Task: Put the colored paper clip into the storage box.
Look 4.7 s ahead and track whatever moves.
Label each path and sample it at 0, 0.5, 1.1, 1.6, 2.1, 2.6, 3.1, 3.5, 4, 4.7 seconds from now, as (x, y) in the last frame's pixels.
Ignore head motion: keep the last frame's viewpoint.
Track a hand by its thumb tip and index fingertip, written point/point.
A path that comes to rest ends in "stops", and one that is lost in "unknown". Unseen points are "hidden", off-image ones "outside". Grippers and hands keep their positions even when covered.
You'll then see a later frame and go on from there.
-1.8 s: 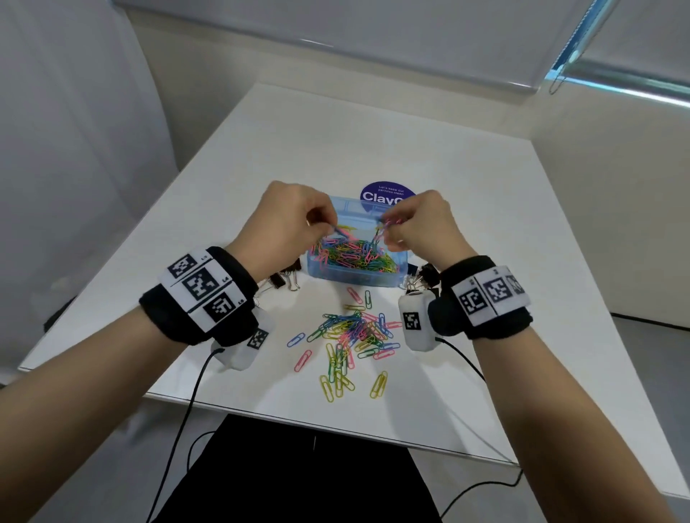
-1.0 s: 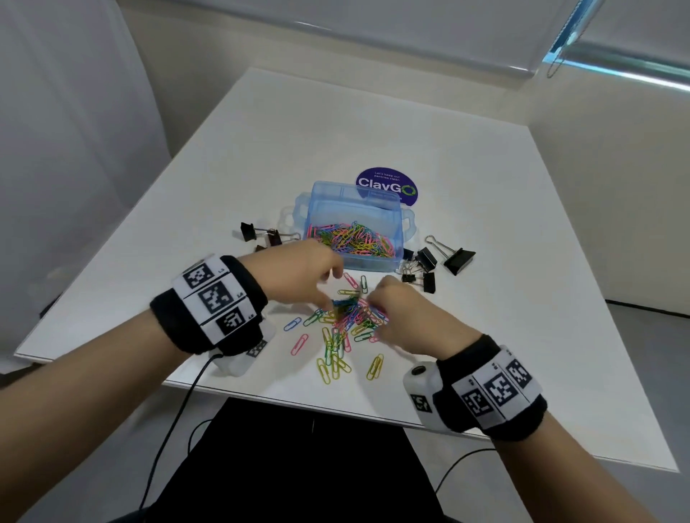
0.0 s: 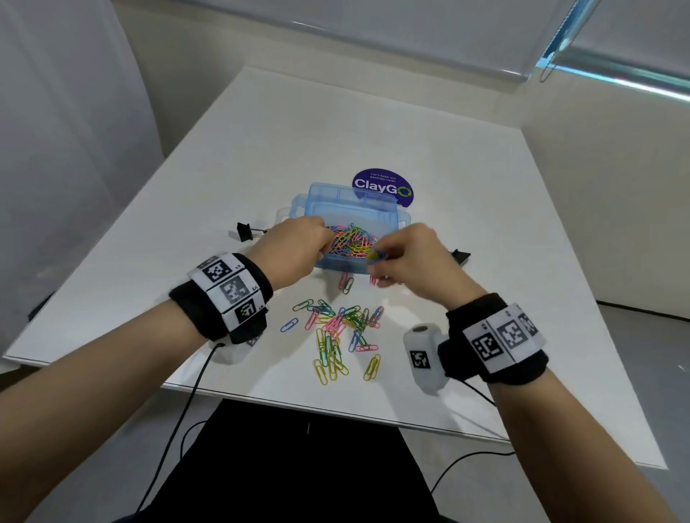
bunch of colored paper clips: (364, 252) (348, 243) hidden hidden hidden hidden hidden hidden hidden hidden
bunch of colored paper clips: (333, 335) (333, 335) (339, 334) (343, 322) (343, 303) (349, 233) (344, 243) hidden hidden hidden
bunch of colored paper clips: hidden hidden hidden hidden hidden (352, 321) (352, 321) (352, 321) (356, 321) (342, 305)
left hand: (315, 248)/(320, 254) (321, 301)/(327, 278) (318, 376)/(332, 297) (326, 349)/(337, 295) (314, 300)/(319, 304) (333, 230)/(337, 231) (322, 235)/(326, 228) (284, 313)/(288, 308) (335, 365)/(338, 303) (320, 304)/(319, 308)
right hand: (373, 268)/(373, 265) (350, 227)/(354, 244) (381, 387)/(377, 321) (336, 363)/(343, 302) (366, 305)/(357, 305) (369, 236)/(360, 231) (382, 258)/(359, 251) (359, 298)/(329, 298) (365, 376)/(372, 313) (362, 302)/(363, 312)

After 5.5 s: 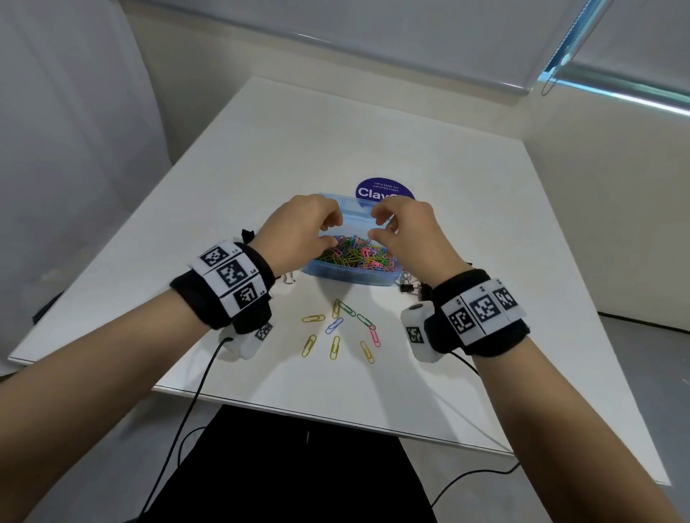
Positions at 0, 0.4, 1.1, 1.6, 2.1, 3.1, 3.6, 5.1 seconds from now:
yellow paper clip: (313, 318) (316, 318) (325, 296) hidden hidden hidden hidden hidden
green paper clip: (365, 321) (371, 310) (382, 290) hidden hidden hidden hidden hidden
green paper clip: (347, 310) (347, 310) (347, 310) (347, 310) (345, 308) (345, 375) stops
yellow paper clip: (309, 345) (309, 345) (309, 345) (309, 345) (316, 337) (314, 314) (317, 319) hidden
left hand: (333, 239)/(336, 226) (309, 324)/(305, 310) (319, 295)/(331, 299) (321, 297)/(323, 308) (309, 335)/(305, 334) (320, 275)/(317, 291) (318, 317)/(315, 312) (324, 312)/(324, 316)
right hand: (372, 229)/(371, 218) (364, 317)/(367, 305) (382, 278)/(372, 282) (364, 268)/(385, 275) (347, 303)/(344, 300) (386, 273)/(397, 285) (375, 324)/(382, 327) (370, 332)/(369, 331)

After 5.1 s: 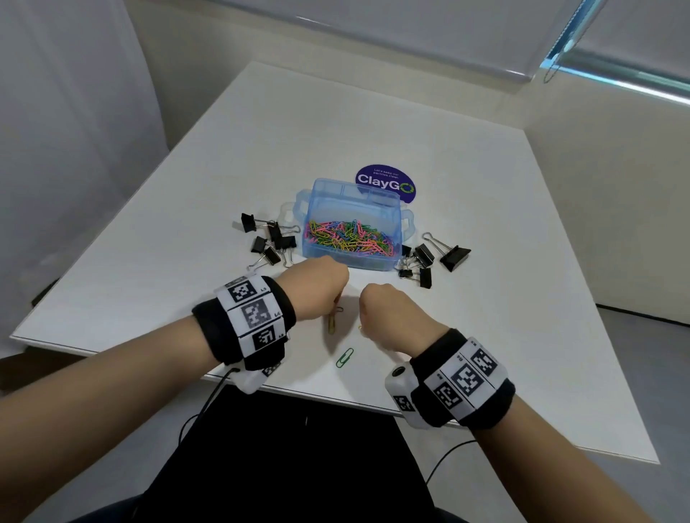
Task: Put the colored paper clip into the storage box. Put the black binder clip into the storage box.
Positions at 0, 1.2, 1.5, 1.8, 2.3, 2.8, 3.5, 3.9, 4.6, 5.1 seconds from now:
blue translucent storage box: (354, 224) (354, 224) (354, 224) (354, 224) (354, 224) (356, 224) (358, 240) stops
large black binder clip: (454, 258) (454, 258) (454, 258) (454, 258) (454, 258) (454, 258) (435, 234) (368, 214) stops
small black binder clip: hidden hidden hidden hidden hidden (369, 290) (369, 290) (369, 290) (422, 313) (424, 296)
black binder clip: (425, 277) (425, 277) (425, 277) (425, 277) (419, 289) (401, 327) stops
small black binder clip: (405, 273) (405, 273) (405, 273) (405, 273) (409, 300) (381, 334) stops
black binder clip: (424, 256) hidden hidden hidden (399, 276) (386, 304) (386, 304) (386, 304) (386, 304) hidden
small black binder clip: (272, 256) (272, 256) (272, 256) (272, 256) (279, 275) (331, 302) stops
black binder clip: (287, 243) (287, 243) (287, 243) (287, 243) (296, 268) (347, 299) stops
left hand: (324, 296)/(323, 300) (316, 307)/(326, 318) (345, 227)/(353, 225) (315, 219)/(298, 175) (273, 286)/(281, 255) (325, 232)/(311, 209) (316, 248)/(309, 211) (327, 239)/(318, 196) (371, 314)/(392, 300) (368, 315)/(379, 319)
right hand: (369, 316)/(368, 315) (372, 260)/(365, 263) (384, 223)/(384, 223) (405, 250)/(424, 225) (411, 303)/(405, 272) (413, 292)/(428, 271) (432, 225)/(434, 218) (407, 228)/(412, 218) (436, 318)/(433, 309) (425, 301)/(432, 293)

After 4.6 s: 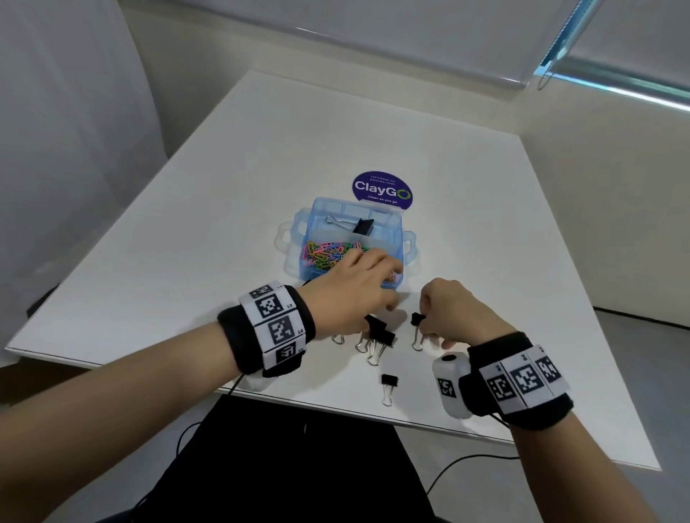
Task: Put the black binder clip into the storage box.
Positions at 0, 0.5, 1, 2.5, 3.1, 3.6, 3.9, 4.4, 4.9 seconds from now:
small black binder clip: (417, 319) (419, 302) (378, 228) hidden hidden hidden hidden hidden hidden
small black binder clip: (389, 381) (389, 381) (389, 381) (402, 340) (397, 321) (379, 221) (383, 235) stops
black binder clip: (374, 324) hidden hidden hidden (334, 218) (331, 224) stops
black binder clip: hidden hidden hidden hidden (347, 298) (347, 298) (346, 303) (353, 314) (355, 318)
left hand: (366, 321)/(387, 307) (363, 322)/(374, 326) (355, 323)/(358, 319) (362, 328)/(369, 311) (345, 227)/(345, 224) (319, 216)/(310, 192) (305, 287)/(271, 271) (292, 294)/(286, 274) (299, 302)/(295, 279)
right hand: (432, 325)/(428, 315) (420, 308)/(427, 299) (401, 235)/(406, 227) (416, 330)/(405, 333) (402, 320)/(405, 316) (381, 224)/(382, 220) (361, 320)/(361, 322) (354, 327)/(359, 314) (371, 312)/(365, 316)

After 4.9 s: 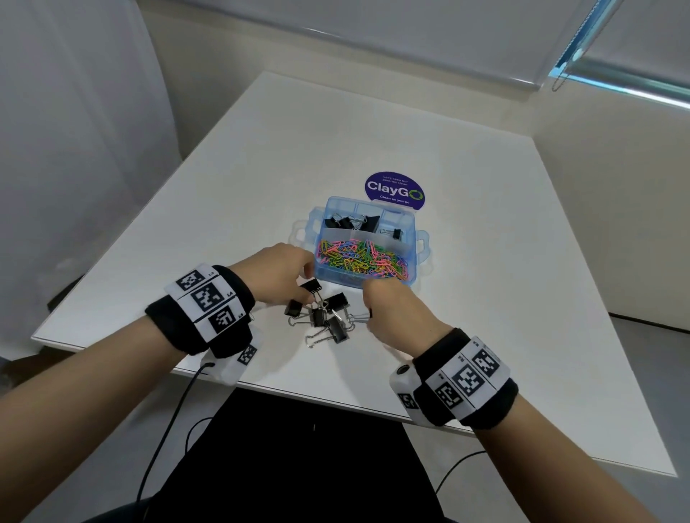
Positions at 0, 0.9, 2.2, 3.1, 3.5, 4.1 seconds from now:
black binder clip: (368, 315) (360, 232) (387, 225) (387, 225) hidden hidden
black binder clip: (336, 302) (336, 302) (359, 317) (363, 290) hidden hidden
small black binder clip: (293, 308) (293, 308) (300, 290) hidden hidden hidden
small black binder clip: (317, 317) (317, 317) (317, 317) (325, 307) (325, 242) hidden
left hand: (313, 298)/(309, 275) (327, 259)/(319, 240) (297, 299)/(297, 294) (302, 309)/(299, 306) (323, 255)/(323, 256) (339, 215)/(334, 186)
right hand: (384, 310)/(378, 313) (362, 230)/(375, 224) (366, 312)/(358, 302) (356, 302)/(365, 299) (378, 218)/(379, 204) (342, 336)/(337, 322)

